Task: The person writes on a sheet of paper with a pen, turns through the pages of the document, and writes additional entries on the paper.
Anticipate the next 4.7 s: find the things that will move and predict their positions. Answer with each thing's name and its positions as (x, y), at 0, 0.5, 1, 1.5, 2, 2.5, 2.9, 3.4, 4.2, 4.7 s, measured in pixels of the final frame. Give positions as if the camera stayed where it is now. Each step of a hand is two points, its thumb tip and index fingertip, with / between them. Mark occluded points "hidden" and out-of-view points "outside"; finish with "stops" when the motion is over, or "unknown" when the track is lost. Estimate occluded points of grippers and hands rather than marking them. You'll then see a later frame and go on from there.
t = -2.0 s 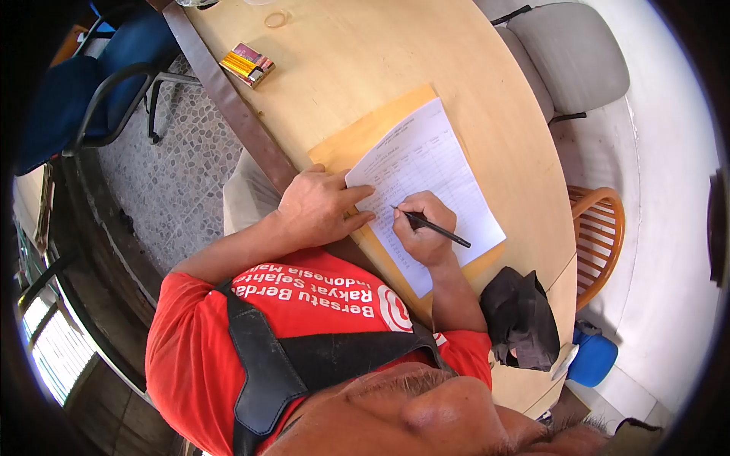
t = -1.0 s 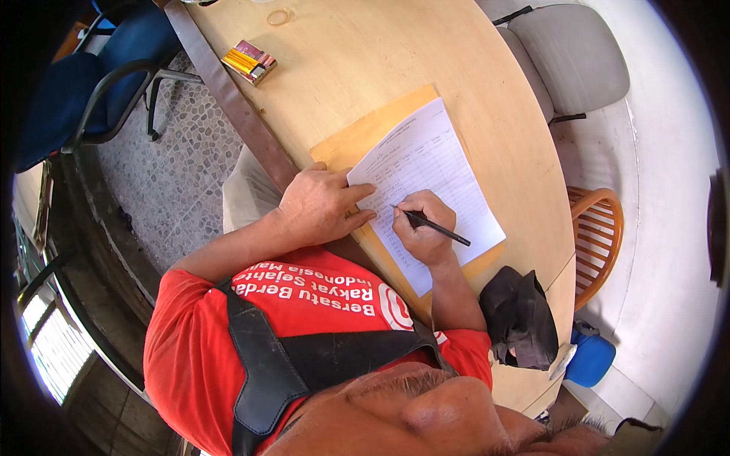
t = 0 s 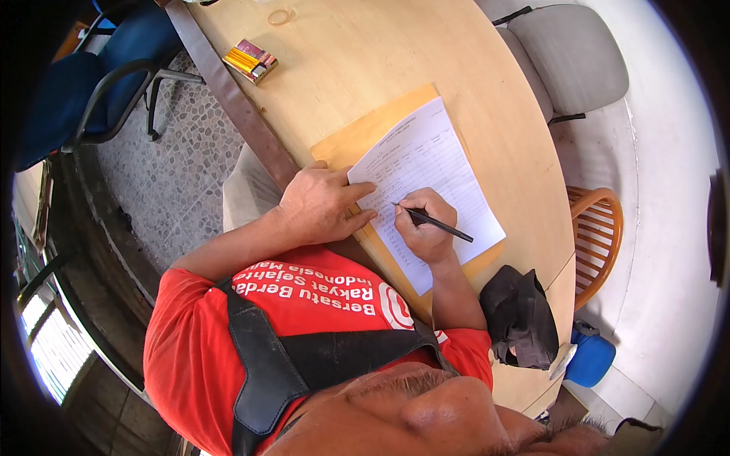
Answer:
black pen: (436, 223) (434, 224) (434, 224) (434, 225) (462, 219) (494, 205) (499, 203) (507, 202) (519, 203) (518, 204)
stack of white printed forms: (424, 189) (424, 189) (424, 189) (424, 189) (424, 193) (425, 211) (421, 205) (431, 200) (450, 187) (447, 192)
left hand: (367, 215)/(367, 191) (366, 213)/(367, 190) (366, 215)/(367, 190) (366, 213)/(367, 190) (367, 207)/(370, 188) (354, 194)/(369, 185) (351, 181)/(351, 125) (351, 165)/(359, 117) (370, 130)/(372, 99) (405, 141)/(415, 111)
right hand: (398, 208)/(403, 205) (396, 209)/(402, 206) (397, 209)/(403, 206) (397, 209)/(403, 206) (446, 183)/(451, 169) (472, 178)/(484, 163) (467, 182)/(479, 167) (483, 177)/(486, 167) (504, 174)/(507, 167) (495, 176)/(503, 167)

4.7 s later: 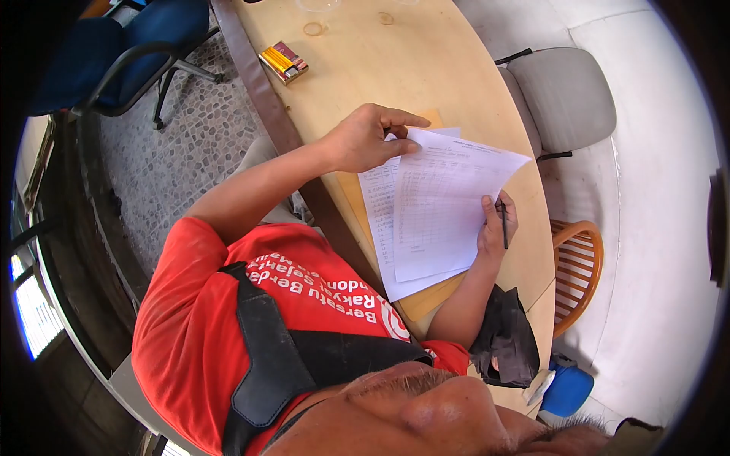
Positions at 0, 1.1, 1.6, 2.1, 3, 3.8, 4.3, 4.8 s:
left hand: (413, 153)/(423, 129) (444, 156)/(472, 142) (446, 157)/(467, 135) (443, 160)/(457, 139) (430, 147)/(436, 126) (412, 142)/(420, 119) (419, 145)/(432, 123) (437, 151)/(450, 126)
right hand: (485, 197)/(493, 190) (504, 198)/(507, 193) stops

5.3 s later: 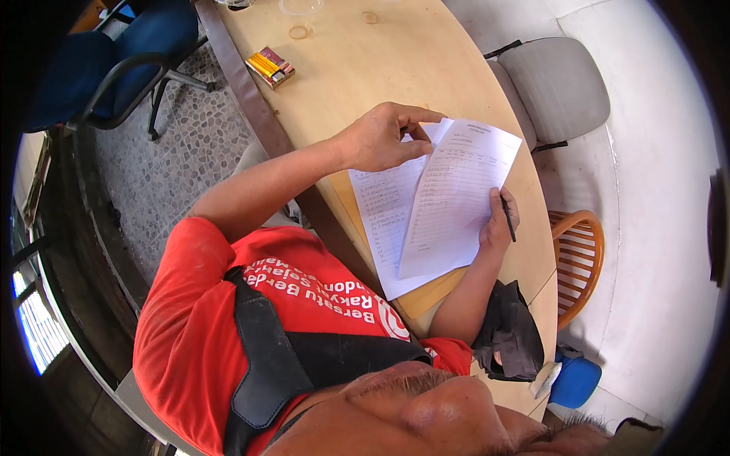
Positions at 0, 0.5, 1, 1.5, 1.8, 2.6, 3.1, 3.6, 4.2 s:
black pen: (508, 215) (507, 216) (505, 216) (506, 219) (506, 218) (506, 218) (505, 216) (501, 215) (470, 215)
stack of white printed forms: (446, 202) (444, 205) (440, 201) (439, 201) (440, 201) (440, 200) (441, 199) (434, 204) (409, 206)
left hand: (429, 151)/(440, 123) (426, 157)/(440, 126) (374, 148)/(386, 113) (349, 234)/(350, 222) (351, 237)/(353, 223) (345, 218)/(360, 196) (354, 152)/(359, 127) (350, 147)/(360, 128) (340, 164)/(353, 141)
right hand: (493, 189)/(496, 187) (492, 189)/(495, 186) (491, 188)/(493, 186) (493, 191)/(495, 187) (492, 190)/(494, 187) (491, 189)/(494, 187) (489, 190)/(493, 187) (483, 190)/(486, 186) (457, 188)/(463, 180)

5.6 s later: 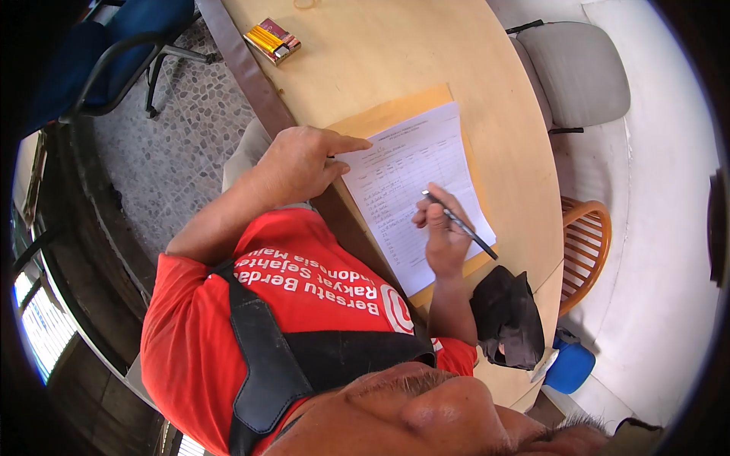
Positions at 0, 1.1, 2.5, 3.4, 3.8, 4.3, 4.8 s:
black pen: (460, 223) (435, 222) (435, 226) (443, 225) (438, 220) stops
left hand: (340, 170)/(361, 146) (345, 184)/(354, 157) (353, 172)/(354, 158) (362, 167)/(367, 158) stops
right hand: (430, 205)/(431, 184) (397, 206)/(402, 202) (396, 207)/(402, 206) (404, 208)/(410, 205) (405, 202)/(410, 198) (410, 196)/(414, 186) (413, 195)/(416, 184)

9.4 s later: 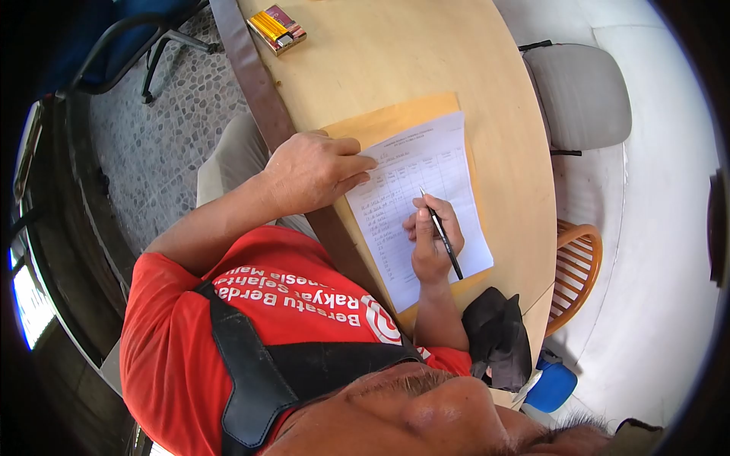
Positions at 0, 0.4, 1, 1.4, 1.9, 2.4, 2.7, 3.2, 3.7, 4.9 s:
black pen: (443, 235) (444, 236) (444, 235) (445, 234) (475, 226) (477, 218) (487, 218) (509, 227) (506, 220) (510, 228)
stack of white printed forms: (419, 206) (419, 206) (419, 206) (419, 206) (420, 208) (420, 214) (425, 217) (445, 215) (440, 217) (432, 220)
right hand: (423, 212)/(423, 196) (424, 212)/(425, 196) (423, 211)/(423, 198) (424, 210)/(426, 194) (455, 198)/(476, 184) (456, 194)/(486, 183) (472, 192)/(488, 185) (505, 202)/(513, 194) (502, 199)/(510, 189) (513, 204)/(520, 195)

